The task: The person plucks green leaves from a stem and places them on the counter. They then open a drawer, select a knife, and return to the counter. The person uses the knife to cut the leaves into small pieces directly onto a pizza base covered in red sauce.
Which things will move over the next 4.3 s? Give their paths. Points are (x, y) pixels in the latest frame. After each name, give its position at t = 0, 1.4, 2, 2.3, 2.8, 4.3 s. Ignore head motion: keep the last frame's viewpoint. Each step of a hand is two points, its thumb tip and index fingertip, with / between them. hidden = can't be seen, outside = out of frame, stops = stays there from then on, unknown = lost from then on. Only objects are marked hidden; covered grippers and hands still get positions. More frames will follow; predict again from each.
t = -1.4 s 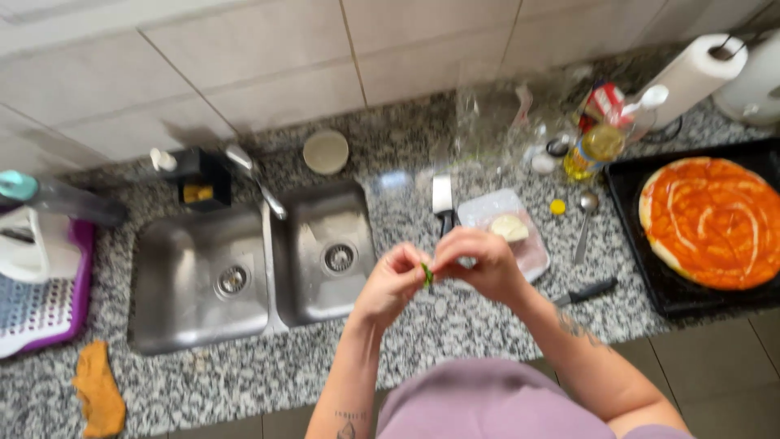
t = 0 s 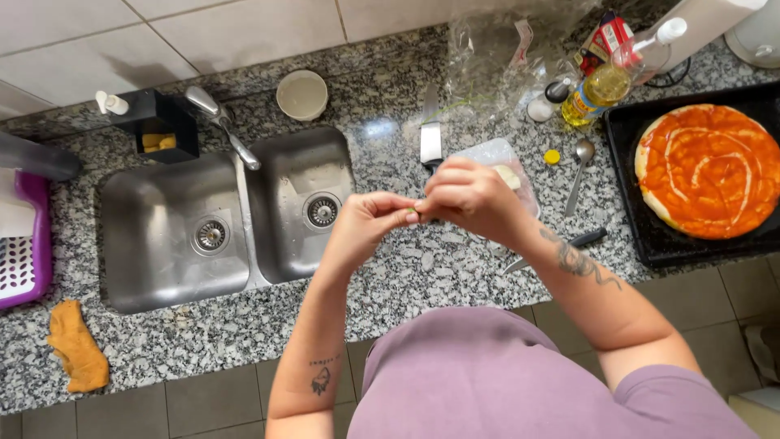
bunch of green herb leaves: (420, 213) (398, 203) (467, 231) (501, 235) (624, 232) outside
small black-handled knife: (561, 248) (561, 248) (561, 248) (552, 250) (668, 272) outside
left hand: (419, 214)/(419, 203) (394, 205)/(399, 196) (466, 231)/(475, 228) (498, 236)/(507, 234) (623, 231)/(628, 228) outside
right hand: (418, 205)/(428, 209) (395, 211)/(395, 184) (507, 237)/(510, 232) (555, 247)/(553, 236) (664, 278)/(663, 263) outside

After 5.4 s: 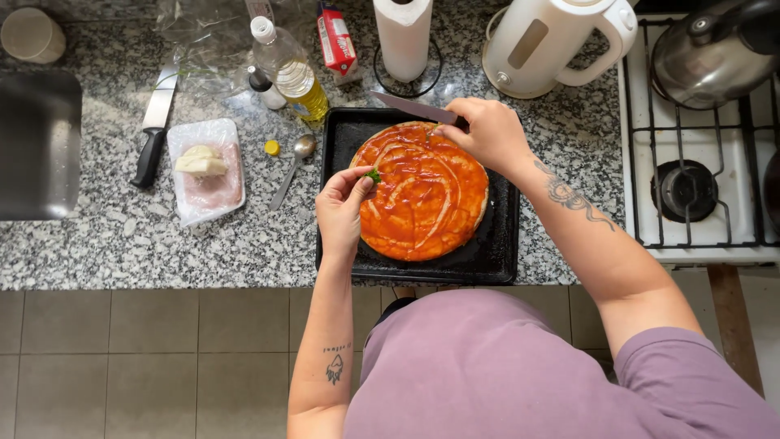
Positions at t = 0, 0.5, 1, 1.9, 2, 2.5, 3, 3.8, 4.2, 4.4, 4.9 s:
bunch of green herb leaves: (373, 177) (409, 171) (409, 179) (350, 167) (338, 179) (322, 200) (344, 191) (431, 181) (451, 184) (451, 181) (389, 179)
small black-handled knife: (427, 112) (411, 156) (403, 166) (383, 120) (379, 120) (346, 164) (383, 109) (423, 165) (440, 169) (439, 168) (460, 179)
left hand: (370, 176)/(369, 167) (407, 174)/(393, 154) (413, 181)/(390, 151) (351, 169)/(331, 158) (338, 181)/(318, 169) (322, 202)/(301, 193) (344, 194)/(328, 182) (429, 185)/(413, 156) (449, 184)/(440, 155) (452, 183)/(440, 156) (388, 180)/(370, 162)
right hand: (437, 129)/(448, 121) (416, 180)/(436, 174) (415, 181)/(430, 183) (393, 126)/(417, 130) (392, 127)/(408, 125) (371, 170)/(373, 157) (407, 127)/(415, 116) (437, 185)/(450, 185) (459, 182)/(467, 197) (458, 180)/(467, 203) (476, 183)/(481, 182)

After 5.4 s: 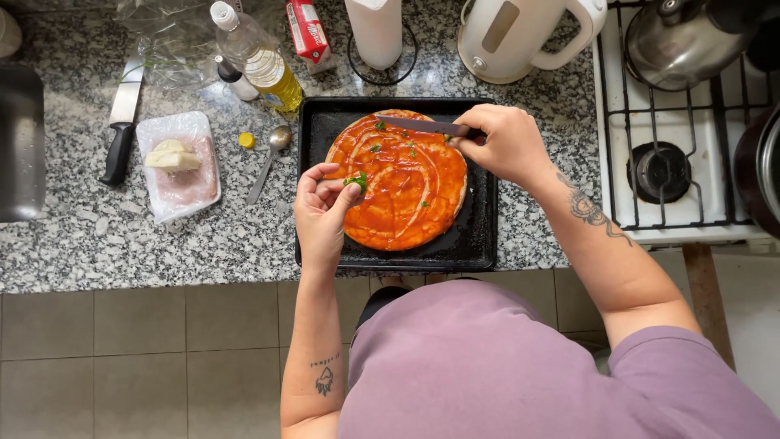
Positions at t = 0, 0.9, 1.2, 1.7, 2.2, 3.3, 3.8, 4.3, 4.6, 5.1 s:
bunch of green herb leaves: (357, 182) (292, 178) (321, 188) (341, 194) (335, 192) (293, 170) (280, 170) (265, 169) (269, 168) (306, 170)
small black-handled knife: (433, 127) (393, 152) (352, 173) (341, 176) (327, 174) (356, 190) (336, 177) (338, 103) (381, 115) (311, 153)
left hand: (356, 184)/(334, 167) (289, 180)/(291, 160) (316, 191)/(320, 165) (337, 195)/(341, 163) (335, 195)/(340, 165) (288, 166)/(287, 138) (275, 168)/(273, 141) (258, 168)/(259, 145) (263, 167)/(263, 144) (299, 169)/(297, 139)
right hand: (455, 137)/(458, 135) (394, 172)/(410, 170) (330, 206)/(365, 205) (332, 206)/(361, 210) (328, 196)/(346, 213) (366, 199)/(368, 196) (345, 195)/(353, 191) (347, 132)/(354, 112) (388, 129)/(403, 146) (293, 181)/(331, 185)

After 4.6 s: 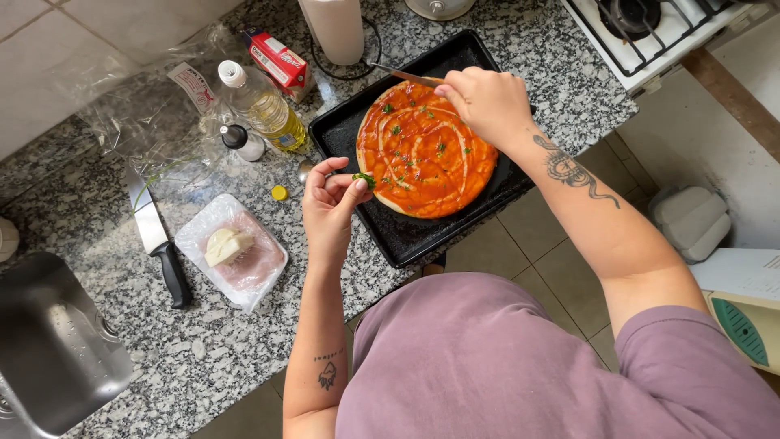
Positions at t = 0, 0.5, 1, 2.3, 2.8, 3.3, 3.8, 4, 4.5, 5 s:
bunch of green herb leaves: (364, 179) (394, 163) (402, 163) (395, 160) (339, 183) (355, 183) (361, 178) (362, 178) (408, 169) (422, 165)
small black-handled knife: (423, 80) (398, 141) (394, 144) (401, 121) (410, 80) (438, 145) (439, 91) (447, 66) (410, 149) (420, 142)
left hand: (361, 181)/(344, 163) (390, 165)/(368, 142) (402, 168)/(381, 137) (402, 162)/(381, 136) (344, 185)/(319, 168) (359, 185)/(336, 166) (369, 181)/(345, 160) (369, 180)/(351, 163) (401, 170)/(397, 159) (422, 166)/(417, 159)
right hand: (439, 86)/(454, 96) (401, 172)/(426, 161) (407, 168)/(427, 166) (414, 138)/(432, 156) (419, 102)/(431, 95) (455, 160)/(455, 157) (449, 112)/(452, 96) (444, 102)/(465, 85) (405, 181)/(425, 175) (434, 159)/(439, 177)

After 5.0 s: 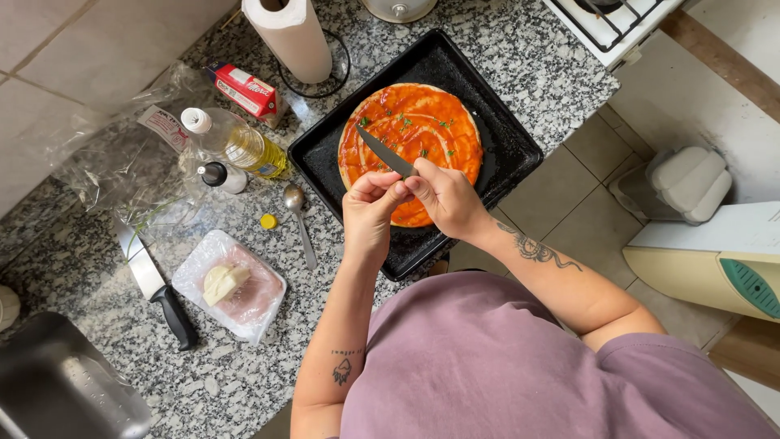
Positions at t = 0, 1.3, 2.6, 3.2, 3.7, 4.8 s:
bunch of green herb leaves: (403, 183) (368, 184) (390, 191) (339, 185) (320, 220) (390, 186)
small black-handled knife: (396, 163) (444, 77) (374, 178) (346, 143) (333, 138) (392, 166)
left hand: (403, 184)/(398, 176) (363, 185)/(361, 176) (384, 193)/(385, 193) (329, 183)/(333, 177) (313, 225)/(311, 213) (379, 187)/(383, 179)
right hand: (412, 179)/(421, 194) (456, 96)/(462, 92) (393, 190)/(402, 202) (359, 147)/(380, 154) (360, 148)/(366, 146) (396, 199)/(415, 186)

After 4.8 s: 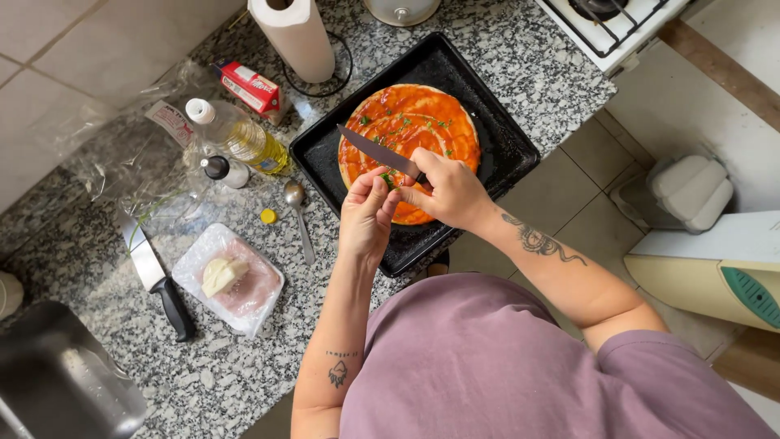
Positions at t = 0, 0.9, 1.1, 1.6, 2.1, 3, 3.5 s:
bunch of green herb leaves: (389, 180) (390, 188) (382, 177) (362, 192) (359, 205) (339, 198) (337, 189)
small black-handled knife: (390, 159) (374, 172) (367, 160) (404, 168) (441, 155) (391, 80) (334, 142)
left hand: (377, 180)/(381, 174) (385, 188)/(386, 190) (379, 174)/(383, 177) (355, 183)/(361, 181) (350, 197)/(355, 193) (331, 196)/(334, 190) (328, 187)/(332, 179)
right hand: (393, 191)/(412, 178) (390, 183)/(405, 195) (383, 168)/(404, 182) (419, 181)/(419, 174) (457, 173)/(453, 167) (393, 105)/(403, 102) (352, 146)/(353, 150)

